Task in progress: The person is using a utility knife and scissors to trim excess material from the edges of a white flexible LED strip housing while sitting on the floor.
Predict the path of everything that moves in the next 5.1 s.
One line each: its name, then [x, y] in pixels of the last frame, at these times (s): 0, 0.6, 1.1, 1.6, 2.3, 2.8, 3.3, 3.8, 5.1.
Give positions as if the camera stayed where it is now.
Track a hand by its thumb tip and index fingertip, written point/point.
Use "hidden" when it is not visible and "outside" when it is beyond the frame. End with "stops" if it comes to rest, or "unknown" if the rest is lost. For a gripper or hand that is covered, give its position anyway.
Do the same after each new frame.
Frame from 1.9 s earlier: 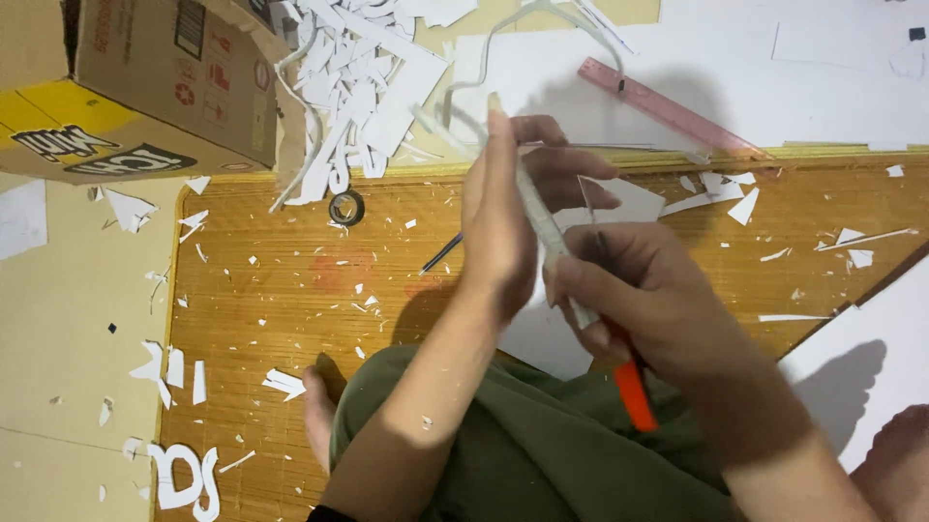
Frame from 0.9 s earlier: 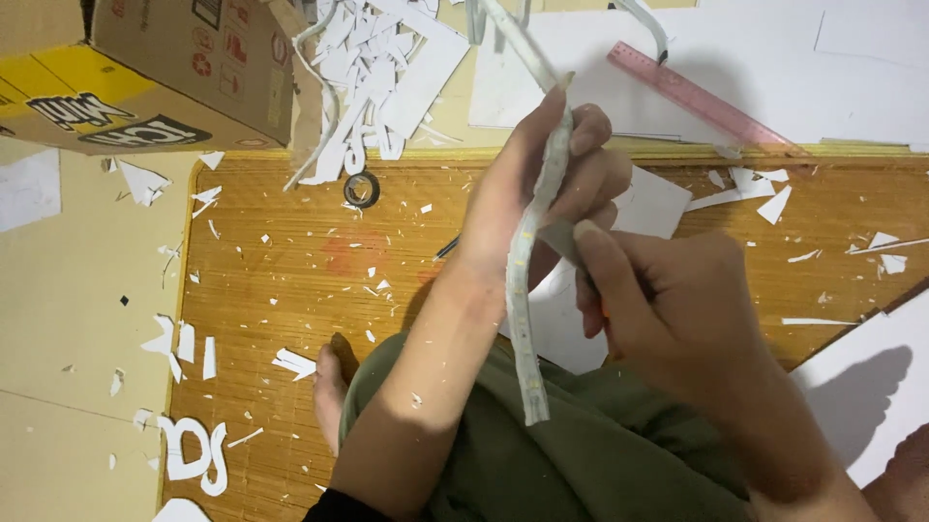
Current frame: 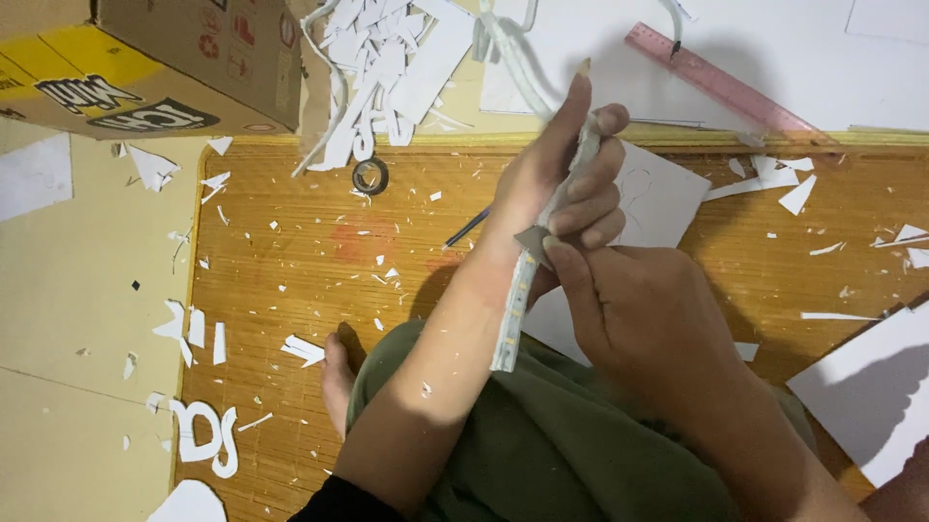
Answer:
white flexible LED strip: [588, 138] [578, 150] [556, 140] [602, 161] [594, 185] [584, 178] [576, 168] [581, 129] [646, 82]
orange utility knife: [559, 258] [534, 274] [507, 303] [590, 273] [596, 268] [570, 284] [588, 283] [603, 273] [634, 206]
left hand: [566, 80]/[604, 125] [563, 89]/[591, 127] [531, 80]/[571, 110] [609, 93]/[646, 133] [621, 103]/[655, 140] [609, 97]/[643, 122] [582, 85]/[623, 100] [537, 64]/[598, 109] [604, 105]/[626, 145]
right hand: [561, 261]/[571, 293] [545, 277]/[564, 300] [518, 302]/[527, 309] [568, 265]/[590, 305] [561, 257]/[559, 254] [546, 280]/[569, 307] [538, 293]/[576, 321] [554, 290]/[568, 322] [629, 198]/[596, 227]

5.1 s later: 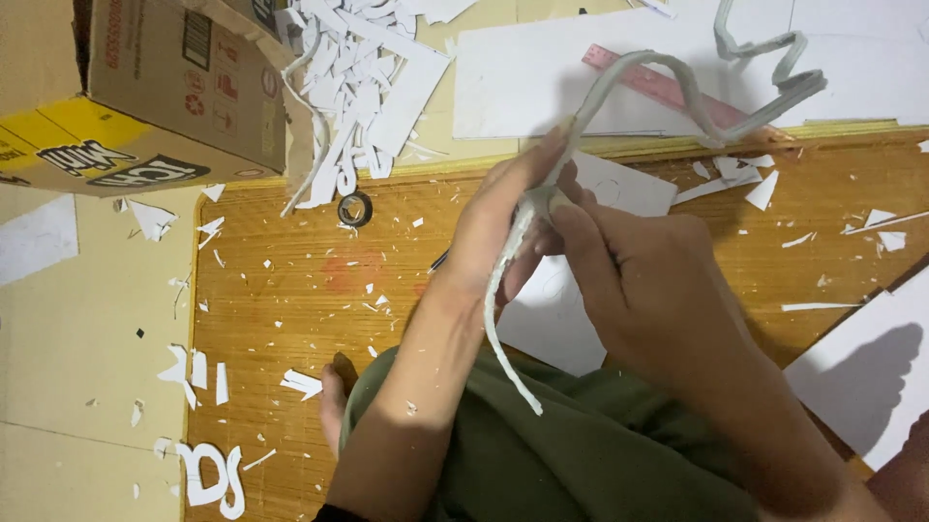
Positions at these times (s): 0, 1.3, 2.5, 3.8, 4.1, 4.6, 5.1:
white flexible LED strip: [581, 119] [588, 136] [597, 129] [592, 140] [592, 148] [592, 146] [587, 139]
orange utility knife: [581, 232] [601, 287] [578, 233] [566, 234] [563, 232] [546, 246] [543, 251]
left hand: [546, 142]/[571, 176] [561, 138]/[570, 174] [563, 144]/[575, 183] [573, 142]/[573, 191] [577, 146]/[571, 189] [573, 146]/[572, 195] [567, 146]/[568, 186]
right hand: [572, 226]/[551, 253] [568, 222]/[584, 310] [566, 226]/[575, 281] [562, 231]/[556, 270] [560, 240]/[560, 273] [541, 247]/[536, 303] [543, 256]/[546, 282]

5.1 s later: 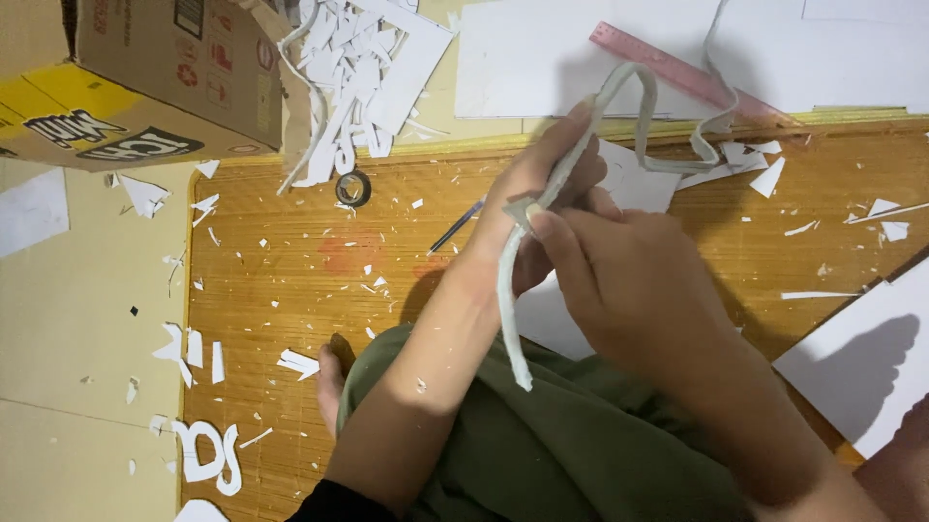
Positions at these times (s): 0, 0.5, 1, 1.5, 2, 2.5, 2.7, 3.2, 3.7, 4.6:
white flexible LED strip: [598, 110] [582, 109] [587, 121] [622, 142] [577, 121] [557, 107] [573, 110] [628, 112] [549, 100] [543, 119]
orange utility knife: [549, 228] [579, 232] [549, 234] [515, 280] [589, 250] [644, 248] [686, 243] [704, 186] [570, 218] [595, 227]
left hand: [577, 117]/[576, 160] [562, 102]/[587, 162] [568, 103]/[587, 172] [611, 133]/[586, 206] [552, 97]/[599, 136] [534, 101]/[527, 157] [561, 111]/[570, 142] [603, 126]/[601, 183] [537, 83]/[544, 139] [513, 85]/[566, 124]
right hand: [549, 232]/[550, 260] [560, 223]/[562, 260] [544, 236]/[551, 272] [521, 277]/[538, 314] [539, 250]/[530, 229] [590, 255]/[586, 270] [853, 123]/[643, 193] [759, 159]/[676, 172] [574, 211]/[586, 269] [567, 231]/[591, 271]

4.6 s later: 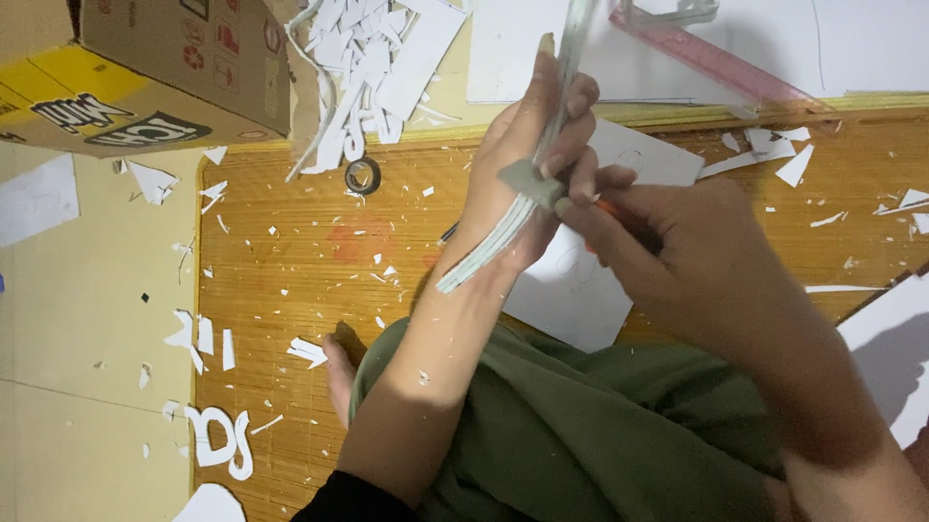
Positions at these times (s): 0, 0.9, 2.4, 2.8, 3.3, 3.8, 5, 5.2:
white flexible LED strip: [559, 101] [553, 107] [523, 120] [526, 121] [528, 132] [536, 128] [564, 142] [559, 139]
orange utility knife: [610, 218] [597, 212] [543, 254] [541, 256] [474, 390] [576, 284] [600, 247] [587, 260]
left hand: [529, 64]/[583, 107] [516, 56]/[586, 90] [490, 73]/[548, 84] [492, 69]/[554, 79] [492, 75]/[552, 79] [507, 66]/[567, 89] [556, 77]/[594, 85] [554, 85]/[648, 118]
right hand: [581, 221]/[604, 263] [573, 212]/[581, 219] [521, 258]/[540, 251] [525, 261]/[553, 264] [447, 457]/[461, 420] [510, 309]/[523, 308] [552, 262]/[561, 285] [539, 278]/[567, 300]

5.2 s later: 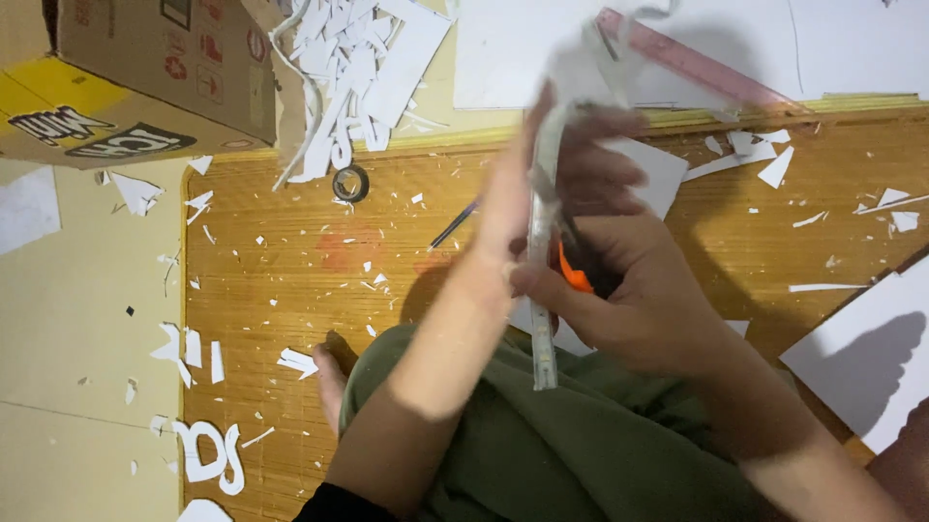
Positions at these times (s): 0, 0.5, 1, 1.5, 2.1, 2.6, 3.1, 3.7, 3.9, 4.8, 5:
white flexible LED strip: [546, 145] [470, 127] [522, 136] [560, 143] [562, 135] [555, 139] [557, 137] [556, 147] [558, 150] [526, 160] [512, 158]
orange utility knife: [575, 264] [524, 308] [592, 224] [595, 221] [590, 238] [582, 243] [577, 243] [578, 245] [574, 247] [572, 242] [588, 229]
left hand: [541, 91]/[633, 123] [461, 78]/[487, 43] [513, 68]/[588, 27] [560, 88]/[644, 64] [559, 99]/[640, 76] [553, 98]/[638, 73] [559, 91]/[644, 75] [564, 90]/[641, 78] [561, 98]/[631, 81] [527, 90]/[587, 59] [512, 82]/[581, 46]
right hand: [527, 283]/[555, 304] [486, 337]/[513, 364] [572, 230]/[586, 268] [573, 221]/[590, 255] [559, 234]/[585, 283] [551, 243]/[582, 289] [555, 246]/[580, 302] [552, 251]/[574, 279] [546, 251]/[576, 285] [540, 241]/[570, 272] [561, 230]/[592, 260]

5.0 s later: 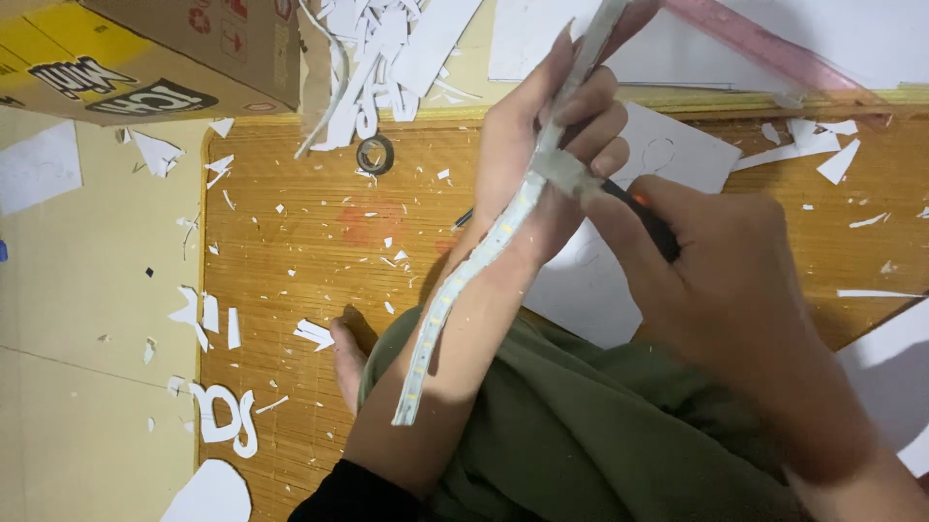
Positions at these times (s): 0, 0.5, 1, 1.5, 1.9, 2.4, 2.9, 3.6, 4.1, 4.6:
white flexible LED strip: [552, 130] [572, 144] [626, 167] [581, 171] [564, 163] [591, 178] [538, 161] [542, 171] [540, 177] [545, 171]
orange utility knife: [633, 212] [651, 232] [620, 266] [601, 264] [596, 283] [632, 285] [589, 266] [574, 244] [571, 246] [573, 230]
left hand: [560, 42]/[640, 4] [539, 32]/[619, 21] [650, 83]/[744, 175] [633, 83]/[739, 77] [597, 60]/[679, 50] [633, 63]/[713, 24] [578, 46]/[694, 21] [551, 42]/[633, 67] [556, 48]/[608, 80] [557, 45]/[602, 83]
right hand: [603, 212]/[633, 245] [580, 259]/[593, 242] [555, 283]/[566, 319] [542, 282]/[559, 310] [550, 319]/[571, 346] [570, 328]/[596, 340] [595, 234]/[602, 310] [576, 237]/[613, 266] [564, 233]/[578, 239] [579, 220]/[616, 265]

